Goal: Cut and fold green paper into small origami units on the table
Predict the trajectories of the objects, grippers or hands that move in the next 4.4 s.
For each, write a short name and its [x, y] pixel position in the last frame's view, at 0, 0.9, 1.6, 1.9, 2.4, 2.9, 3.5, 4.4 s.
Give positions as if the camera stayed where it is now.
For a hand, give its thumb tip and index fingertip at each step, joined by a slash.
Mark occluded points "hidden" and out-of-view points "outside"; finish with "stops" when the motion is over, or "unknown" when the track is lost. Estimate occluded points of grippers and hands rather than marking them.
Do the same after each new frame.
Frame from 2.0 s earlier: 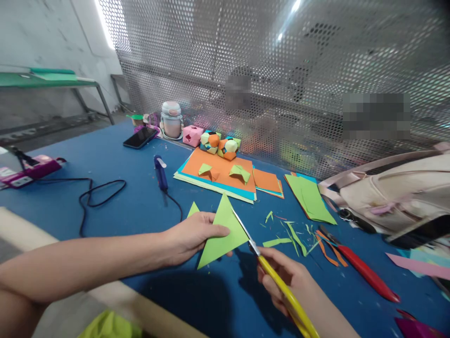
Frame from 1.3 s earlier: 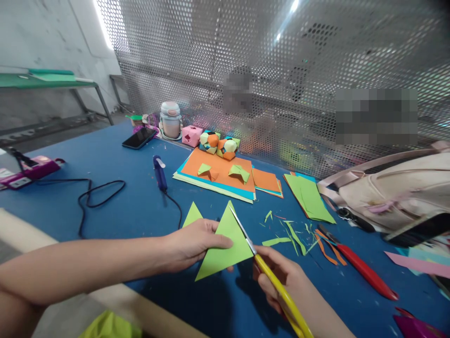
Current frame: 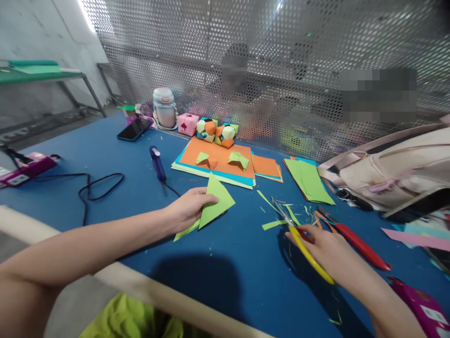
green origami paper: [217, 200] [234, 214] [232, 219] [233, 220] [237, 224] [236, 227] [234, 230] [229, 232]
left hand: [221, 203]/[225, 199] [236, 237]/[233, 190] [234, 214]/[240, 208] [231, 215]/[238, 209] [236, 213]/[241, 210] [230, 213]/[238, 210] [238, 226]/[237, 216] [223, 199]/[226, 203]
right hand: [286, 234]/[289, 235] [245, 226]/[241, 224] [251, 223]/[255, 232] [259, 224]/[253, 214] [249, 229]/[250, 234] [245, 230]/[255, 241] [245, 232]/[259, 248] [254, 243]/[241, 226]

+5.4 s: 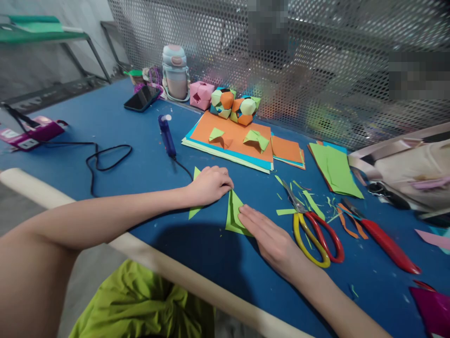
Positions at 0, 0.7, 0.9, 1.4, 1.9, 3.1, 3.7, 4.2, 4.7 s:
green origami paper: [236, 215] [235, 213] [234, 212] [234, 212] [233, 214] [233, 213] [231, 218] [235, 220] [242, 222]
left hand: [229, 186]/[233, 191] [229, 186]/[233, 190] [229, 186]/[233, 191] [229, 185]/[233, 190] [230, 186]/[233, 191] [229, 186]/[234, 190] [238, 204]/[232, 212] [239, 216]/[234, 209] [239, 229]/[235, 209]
right hand: [260, 232]/[239, 216] [256, 234]/[232, 223] [256, 235]/[231, 225] [253, 236]/[230, 227] [253, 234]/[230, 225] [248, 236]/[226, 226] [249, 234]/[227, 227] [257, 246]/[240, 231] [264, 242]/[262, 249]

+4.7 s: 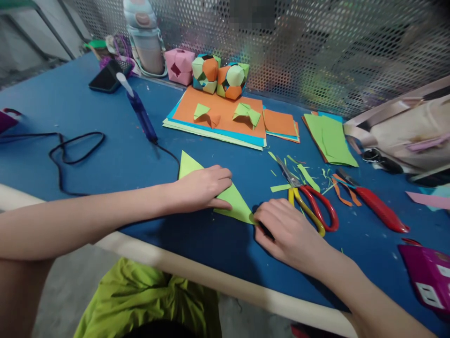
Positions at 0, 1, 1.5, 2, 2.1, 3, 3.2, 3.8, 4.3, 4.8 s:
green origami paper: [234, 204] [237, 204] [237, 204] [228, 196] [228, 196] [231, 201] [232, 202] [233, 202] [235, 207] [255, 191]
green folded paper triangle: [188, 167] [188, 167] [188, 167] [188, 167] [188, 167] [188, 167] [188, 167] [186, 162] [176, 155] [176, 155]
left hand: [231, 211]/[227, 191] [232, 211]/[226, 190] [233, 211]/[227, 189] [234, 210]/[228, 189] [234, 211]/[227, 189] [227, 201]/[217, 172] [232, 193]/[230, 173] [231, 188]/[221, 188] [228, 194]/[230, 193] [245, 186]/[239, 189]
right hand: [257, 221]/[256, 228] [271, 226]/[272, 235] [261, 222]/[255, 229] [226, 251]/[228, 199] [226, 256]/[232, 202] [227, 267]/[240, 227] [227, 264]/[240, 226] [258, 233]/[256, 228] [250, 211]/[247, 199] [268, 184]/[266, 192]

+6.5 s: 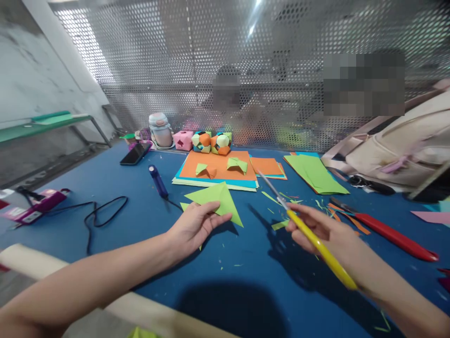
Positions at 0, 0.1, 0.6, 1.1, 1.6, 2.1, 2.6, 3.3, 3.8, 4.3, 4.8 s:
yellow and red handled scissors: [298, 223] [289, 232] [269, 244] [264, 250] [263, 252] [259, 253] stops
left hand: [220, 203]/[216, 201] [219, 203]/[214, 199] [214, 200]/[212, 197] [216, 203]/[216, 199] [216, 203]/[216, 200] [218, 206]/[217, 203] [219, 208]/[218, 204] [220, 209]/[217, 206] [222, 211]/[219, 209] [223, 213]/[222, 209] [224, 216]/[224, 211]
right hand: [286, 229]/[285, 208] [276, 238]/[272, 216] [254, 248]/[253, 236] [251, 254]/[250, 239] [246, 253]/[248, 243] [243, 256]/[245, 239] [242, 254]/[244, 241] [244, 258]/[247, 242] [242, 252]/[245, 241] stops

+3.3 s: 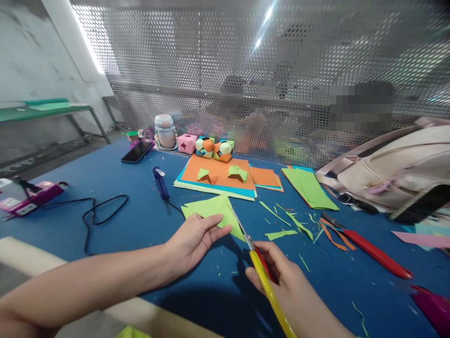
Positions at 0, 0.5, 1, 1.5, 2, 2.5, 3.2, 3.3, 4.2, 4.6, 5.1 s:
green origami paper: [221, 209] [222, 212] [223, 212] [224, 214] [224, 215] [226, 218] [226, 221] [229, 223] [232, 234] [234, 233] [229, 225]
yellow and red handled scissors: [257, 263] [256, 261] [256, 261] [255, 261] [255, 262] [258, 262] [289, 257] [293, 248] [288, 233] [281, 235] [281, 264]
left hand: [223, 216]/[221, 213] [226, 219]/[223, 216] [226, 221]/[226, 216] [227, 223]/[227, 219] [227, 223]/[226, 219] [228, 228]/[222, 224] [233, 223]/[231, 226] [236, 225]/[232, 230] [239, 238]/[238, 241] [241, 236]/[237, 238] [233, 226]/[236, 226]
right hand: [244, 266]/[246, 250] [242, 260]/[244, 249] [241, 261]/[244, 248] [240, 259]/[243, 250] [241, 258]/[242, 250] [243, 256]/[242, 253] [273, 258]/[275, 238] [276, 248]/[278, 228] [271, 237]/[278, 220] [264, 242]/[270, 223] [262, 266]/[265, 248]

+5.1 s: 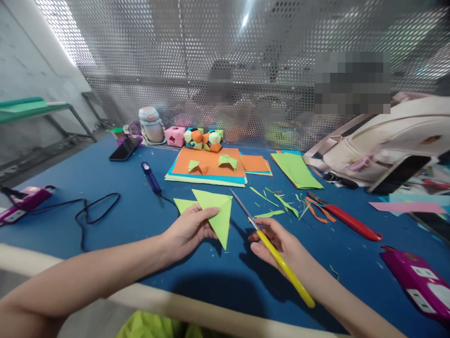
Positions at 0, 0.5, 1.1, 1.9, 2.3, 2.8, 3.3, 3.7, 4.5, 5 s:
green origami paper: [218, 211] [213, 206] [216, 212] [214, 214] [216, 215] [215, 215] [216, 215] [216, 215] [219, 219] [226, 219]
yellow and red handled scissors: [265, 240] [272, 237] [251, 241] [239, 239] [239, 241] [239, 242] [239, 243] [245, 242] [287, 215] [287, 215]
left hand: [221, 211]/[225, 212] [219, 210]/[221, 204] [221, 216]/[223, 209] [220, 217]/[223, 211] [220, 218]/[223, 213] [220, 219]/[223, 212] [220, 219]/[222, 214] [221, 218]/[222, 214] [224, 225]/[229, 220] [230, 224]/[224, 207]
right hand: [248, 243]/[252, 228] [256, 237]/[258, 225] [234, 241]/[238, 229] [227, 236]/[230, 231] [229, 233]/[232, 235] [229, 238]/[231, 235] [229, 237]/[231, 235] [234, 233]/[237, 234] [248, 218]/[244, 214] [237, 220]/[239, 229]

